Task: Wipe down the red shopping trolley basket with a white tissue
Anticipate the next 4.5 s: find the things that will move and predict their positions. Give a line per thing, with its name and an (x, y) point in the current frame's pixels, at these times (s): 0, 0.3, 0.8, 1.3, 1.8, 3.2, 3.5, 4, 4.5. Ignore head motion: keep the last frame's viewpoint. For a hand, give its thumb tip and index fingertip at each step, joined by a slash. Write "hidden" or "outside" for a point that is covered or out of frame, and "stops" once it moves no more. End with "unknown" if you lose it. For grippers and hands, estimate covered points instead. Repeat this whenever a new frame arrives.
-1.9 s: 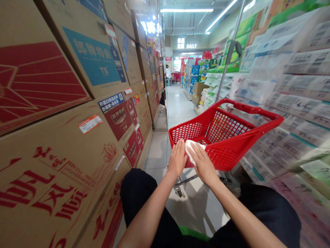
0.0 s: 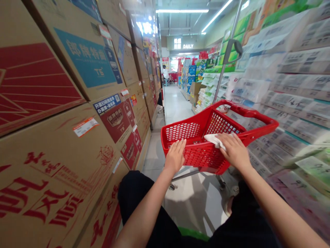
red shopping trolley: (209, 141) (208, 141) (208, 140) (203, 142) (201, 140) (199, 139) (199, 139) (203, 140) (202, 141)
white tissue: (216, 141) (236, 135) (225, 137) (239, 131) (221, 135) (203, 147) (221, 141) (219, 139) (225, 136)
left hand: (181, 157)/(186, 141) (185, 158)/(189, 143) (185, 158)/(188, 144) (182, 159)/(184, 146) (182, 160)/(184, 146) (185, 164)/(187, 146) (183, 164)/(186, 147) (187, 167)/(189, 149) (186, 167)/(188, 150)
right hand: (220, 147)/(215, 136) (241, 142)/(238, 131) (223, 151)/(217, 138) (238, 144)/(234, 131) (223, 148)/(217, 136) (205, 162)/(199, 148) (230, 149)/(227, 135) (215, 151)/(209, 138) (228, 147)/(219, 135)

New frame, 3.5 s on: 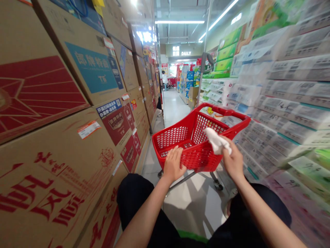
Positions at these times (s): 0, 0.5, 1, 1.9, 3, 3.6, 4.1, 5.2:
red shopping trolley: (196, 141) (200, 142) (199, 143) (200, 139) (201, 137) (200, 136) (197, 138) (194, 137)
white tissue: (217, 142) (215, 141) (220, 138) (218, 135) (190, 146) (211, 140) (200, 150) (209, 135)
left hand: (182, 165)/(184, 149) (185, 168)/(187, 151) (185, 168)/(186, 151) (183, 153)/(180, 139) (185, 157)/(183, 140) (192, 162)/(192, 144) (199, 169)/(204, 151) (177, 154)/(179, 145)
right hand: (225, 149)/(222, 137) (212, 152)/(206, 139) (224, 148)/(215, 137) (217, 142)/(211, 132) (189, 161)/(182, 148) (207, 151)/(200, 139) (201, 164)/(193, 151) (208, 144)/(201, 135)

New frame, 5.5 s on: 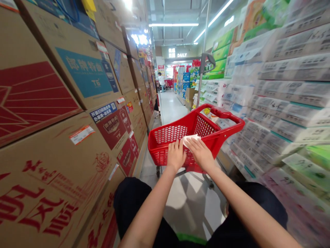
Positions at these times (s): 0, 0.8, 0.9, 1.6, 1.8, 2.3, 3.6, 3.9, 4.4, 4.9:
white tissue: (191, 141) (205, 139) (218, 138) (219, 142) (232, 139) (243, 130) (234, 134) (220, 146) (220, 147) (231, 139)
left hand: (184, 151)/(183, 140) (193, 151)/(195, 142) (192, 151)/(194, 143) (204, 151)/(208, 136) (203, 152)/(207, 136) (205, 154)/(208, 137) (209, 157)/(210, 139) (209, 156)/(210, 138) (210, 156)/(211, 139) (211, 158)/(212, 140)
right hand: (194, 151)/(186, 141) (211, 153)/(203, 141) (224, 152)/(216, 140) (221, 157)/(222, 143) (239, 148)/(249, 134) (231, 141)/(239, 133) (233, 139)/(231, 134) (217, 151)/(215, 147) (215, 153)/(212, 149) (222, 145)/(222, 139)

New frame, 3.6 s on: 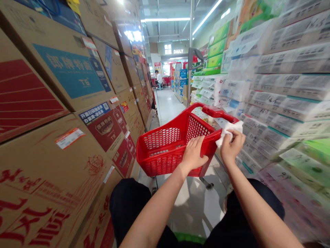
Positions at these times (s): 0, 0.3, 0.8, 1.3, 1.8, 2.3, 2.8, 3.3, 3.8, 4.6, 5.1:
white tissue: (230, 132) (217, 144) (216, 145) (227, 137) (229, 133) (222, 155) (214, 135) (226, 130) (229, 129) (198, 144) (224, 132)
left hand: (206, 156)/(206, 138) (205, 155)/(206, 137) (206, 155)/(206, 137) (207, 157)/(207, 138) (207, 157)/(207, 138) (207, 158)/(207, 139) (208, 158)/(208, 139) (210, 159)/(209, 139) (209, 160)/(208, 140) (188, 157)/(190, 148) (187, 158)/(190, 149)
right hand: (229, 137)/(227, 132) (213, 150)/(211, 146) (212, 152)/(209, 148) (218, 144)/(218, 137) (223, 143)/(223, 136) (220, 160)/(221, 155) (210, 145)/(207, 133) (223, 137)/(218, 129) (226, 135)/(220, 130) (195, 154)/(189, 144) (225, 145)/(222, 132)

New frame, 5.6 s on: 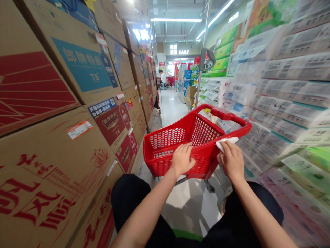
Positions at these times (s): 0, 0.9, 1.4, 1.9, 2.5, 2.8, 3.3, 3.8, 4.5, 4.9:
red shopping trolley: (190, 145) (191, 145) (190, 145) (191, 146) (193, 144) (197, 142) (201, 142) (209, 143) (207, 140) (206, 140)
white tissue: (226, 143) (254, 130) (231, 129) (215, 139) (203, 145) (213, 136) (221, 136) (203, 145) (204, 144) (215, 141)
left hand: (192, 158)/(194, 149) (191, 157)/(194, 148) (191, 159)/(195, 149) (190, 159)/(194, 150) (190, 157)/(193, 146) (184, 155)/(180, 145) (190, 156)/(187, 147) (195, 155)/(191, 142) (196, 153)/(194, 138) (196, 155)/(194, 145)
right hand: (223, 154)/(222, 141) (253, 138)/(253, 127) (223, 138)/(222, 130) (216, 148)/(210, 138) (203, 147)/(200, 140) (206, 142)/(205, 136) (218, 143)/(214, 135) (205, 153)/(200, 144) (204, 151)/(199, 142) (214, 141)/(215, 142)

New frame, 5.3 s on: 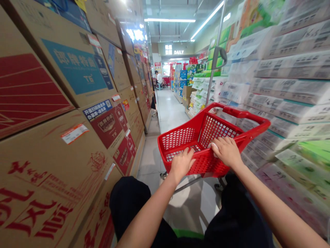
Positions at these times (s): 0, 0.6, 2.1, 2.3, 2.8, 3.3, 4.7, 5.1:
red shopping trolley: (206, 144) (205, 145) (197, 141) (191, 140) (189, 142) (190, 142) (195, 139) (192, 138)
white tissue: (213, 145) (213, 149) (203, 141) (198, 139) (181, 144) (203, 132) (205, 138) (191, 136)
left hand: (194, 160)/(193, 150) (192, 160)/(192, 151) (185, 152)/(185, 145) (180, 151)/(180, 145) (174, 155)/(171, 139) (179, 157)/(180, 146) (180, 153)/(181, 136) (179, 152)/(180, 134)
right hand: (212, 145)/(214, 147) (211, 147)/(214, 148) (202, 141)/(201, 139) (197, 139)/(197, 139) (174, 152)/(171, 141) (203, 143)/(199, 132) (202, 136)/(200, 134) (186, 148)/(183, 138)

